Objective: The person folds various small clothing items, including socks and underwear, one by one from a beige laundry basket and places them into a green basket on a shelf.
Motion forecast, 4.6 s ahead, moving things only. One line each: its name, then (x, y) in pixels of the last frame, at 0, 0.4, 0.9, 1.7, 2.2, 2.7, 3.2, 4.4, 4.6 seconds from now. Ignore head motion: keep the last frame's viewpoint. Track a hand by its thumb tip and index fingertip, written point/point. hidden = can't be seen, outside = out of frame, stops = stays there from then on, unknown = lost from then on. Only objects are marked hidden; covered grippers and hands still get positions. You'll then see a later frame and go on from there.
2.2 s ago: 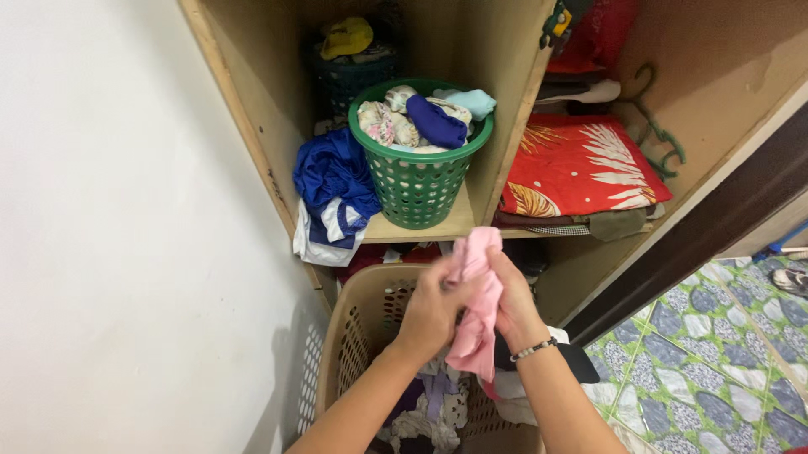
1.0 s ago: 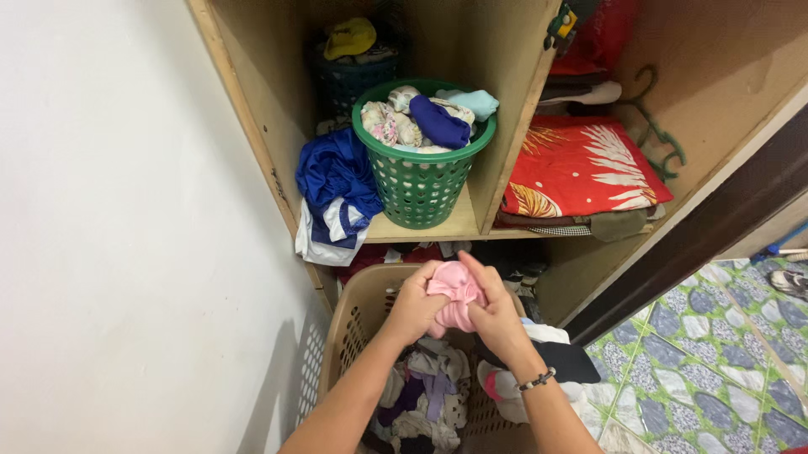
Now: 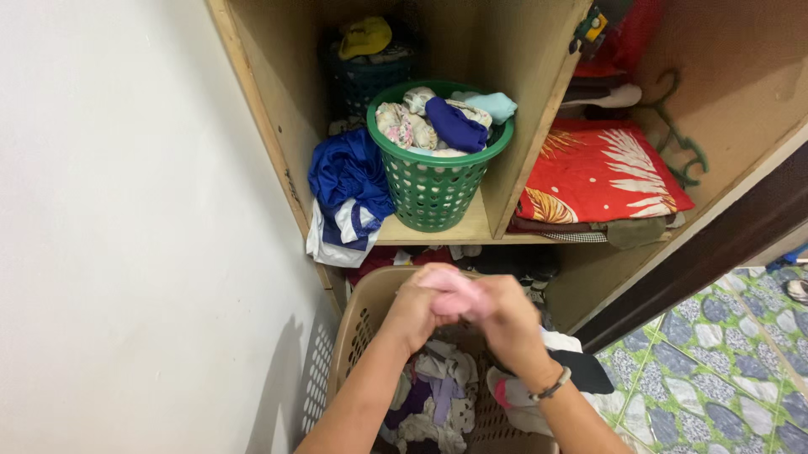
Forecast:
pink underwear: (454, 293) (518, 289) (454, 280) (484, 272) (471, 276) (455, 270) (426, 195) (439, 138) (439, 138)
left hand: (446, 287)/(459, 270) (492, 332)/(496, 301) (439, 267)/(428, 270) (462, 275)/(458, 255) (441, 254)/(438, 257) (440, 249)/(426, 224) (397, 163)/(415, 169) (429, 137)/(412, 98) (454, 242)/(450, 230)
right hand: (477, 302)/(480, 298) (536, 279)/(539, 273) (460, 313)/(475, 297) (506, 293)/(518, 277) (497, 285)/(513, 300) (467, 293)/(471, 250) (438, 235)/(428, 200) (469, 171)/(477, 146) (485, 253)/(481, 245)

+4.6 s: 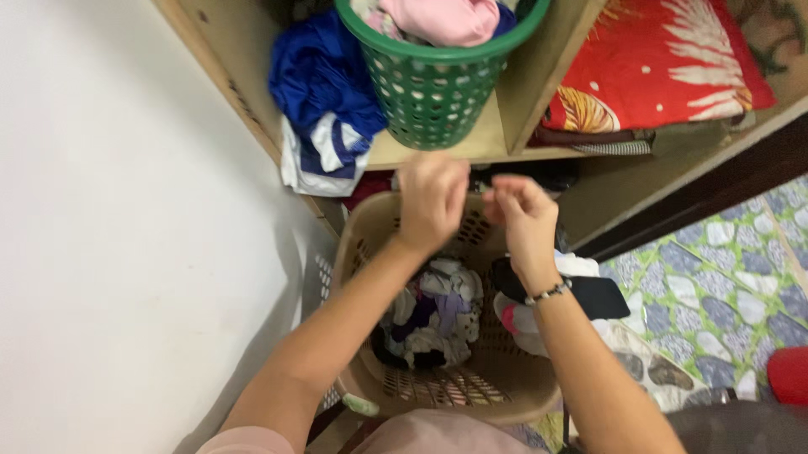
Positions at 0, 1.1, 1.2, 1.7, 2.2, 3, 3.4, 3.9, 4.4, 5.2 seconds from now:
beige sock with dark hearts: (466, 328) (474, 276) (473, 268) (523, 240) (533, 248) (538, 242) stops
white floral underwear: hidden hidden hidden (456, 328) (456, 328) (456, 328) (462, 327) (506, 314) (502, 326) (478, 294)
left hand: (462, 176)/(457, 162) (463, 267)/(467, 265) (469, 252)/(474, 249) (501, 249)/(496, 240) (518, 220)/(515, 205) (440, 298)/(443, 295) (439, 344)/(446, 334) (483, 252)/(493, 236) (411, 202)/(409, 193) (449, 205)/(461, 214)
right hand: (500, 187)/(496, 176) (500, 276)/(502, 253) (482, 278)/(489, 236) (557, 227)/(553, 218) (567, 237)/(566, 231) (511, 256)/(508, 246) (504, 272)/(500, 266) (477, 272)/(485, 241) (552, 223)/(560, 234) (522, 201)/(486, 201)

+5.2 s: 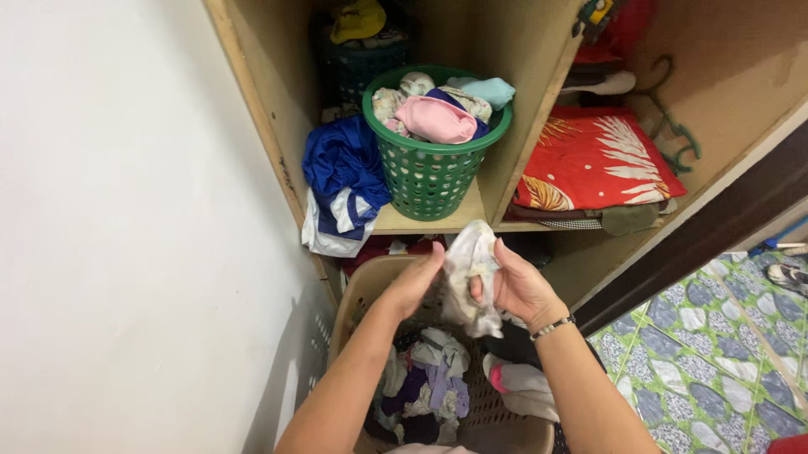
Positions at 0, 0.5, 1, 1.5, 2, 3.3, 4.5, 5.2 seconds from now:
white floral underwear: (471, 277) (474, 276) (464, 249) (466, 241) (468, 300) (603, 280) (590, 315) (599, 302)
left hand: (447, 253)/(456, 263) (401, 275)/(399, 272) (476, 294)/(468, 263) (366, 212)/(381, 198) (387, 230)/(394, 215) (478, 249)/(478, 246) (547, 339)/(547, 333) (554, 323)/(550, 317)
right hand: (502, 243)/(476, 245) (578, 243)/(580, 220) (480, 237)/(473, 203) (517, 283)/(515, 238) (543, 332)/(555, 341) (703, 303)/(708, 309) (563, 356)/(568, 347) (561, 336)/(564, 328)

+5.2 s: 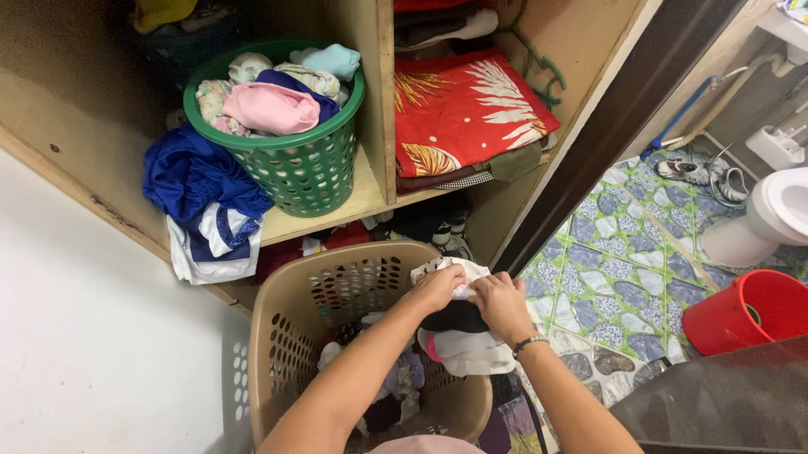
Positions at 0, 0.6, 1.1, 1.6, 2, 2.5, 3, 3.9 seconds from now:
white floral underwear: (462, 276) (479, 259) (464, 248) (438, 259) (412, 282) (420, 273) (386, 272) (344, 265)
left hand: (466, 286)/(462, 280) (463, 231)/(463, 228) (441, 191)/(449, 209) (406, 196)/(420, 188) (411, 262)/(406, 239) (404, 324)/(427, 317) (385, 259)/(371, 240) (341, 240)/(339, 235)
right hand: (473, 298)/(475, 289) (496, 236)/(497, 238) (487, 227)/(478, 236) (446, 234)/(435, 242) (429, 234)/(406, 240) (435, 222)/(418, 223) (397, 252)/(380, 245) (364, 293)/(355, 283)

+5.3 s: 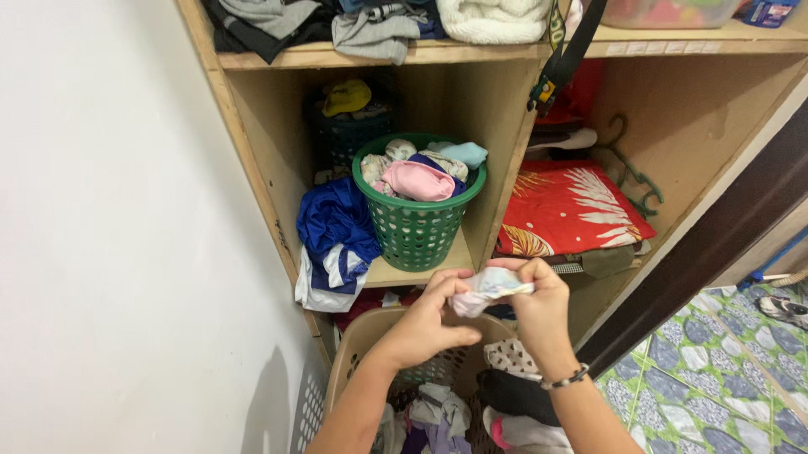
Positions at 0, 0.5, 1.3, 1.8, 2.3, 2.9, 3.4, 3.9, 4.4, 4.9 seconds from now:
white floral underwear: (490, 289) (438, 258) (426, 145) (434, 160) (442, 147) stops
lavender underwear: (439, 439) (439, 439) (439, 439) (439, 439) (439, 439) (439, 439) (454, 424) (438, 361) (441, 366) (433, 337)
left hand: (474, 326)/(470, 303) (430, 246)/(436, 250) (450, 184)/(432, 136) (457, 200)/(431, 145) (441, 160)/(424, 142) (450, 388)/(453, 383) (449, 412)/(447, 421) (447, 332)/(450, 320) (428, 300)/(440, 306) (385, 280)/(405, 279)
right hand: (504, 285)/(517, 287) (446, 286)/(443, 262) (436, 155)/(435, 143) (433, 164)/(430, 154) (462, 207)/(458, 194) (493, 338)/(485, 331) (511, 369)/(503, 362) (448, 351)/(448, 342) (459, 324)/(459, 308) (499, 308)/(474, 301)

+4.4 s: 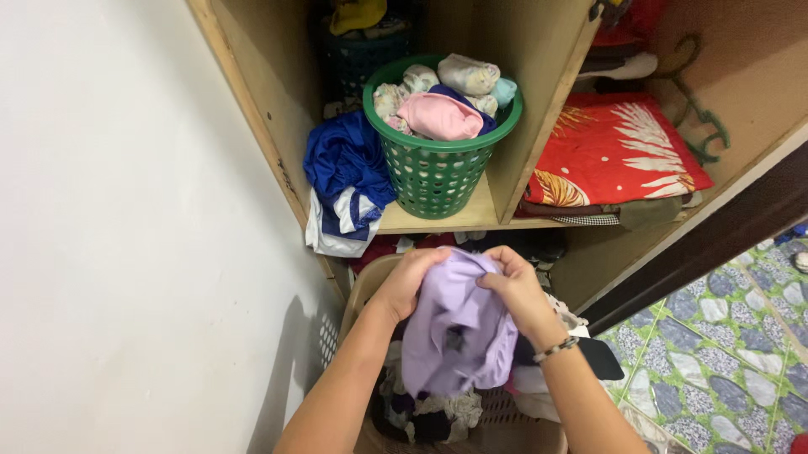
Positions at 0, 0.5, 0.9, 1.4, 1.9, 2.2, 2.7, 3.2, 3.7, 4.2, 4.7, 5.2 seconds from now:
lavender underwear: (457, 324) (450, 294) (463, 315) (606, 283) (629, 295) (659, 298) (612, 338) (566, 342) (553, 328) (558, 321) (568, 322) (592, 306)
left hand: (446, 253)/(459, 260) (400, 229)/(421, 229) (392, 182)/(416, 184) (484, 242)/(482, 227) (529, 223)/(550, 233) (526, 213)/(547, 217) (510, 312)/(509, 308) (500, 330)/(504, 331) (557, 353)/(558, 355) (574, 348)/(569, 340) (561, 323)/(566, 318) (570, 299)/(580, 293)
right hand: (477, 279)/(479, 262) (525, 266)/(497, 257) (521, 332)/(489, 335) (702, 282)/(691, 279) (738, 332)/(743, 316) (799, 318)/(794, 312) (728, 419)/(728, 418) (592, 401)/(596, 384) (577, 361)/(577, 355) (577, 372)/(580, 358) (577, 342)/(577, 325) (611, 313)/(608, 304)

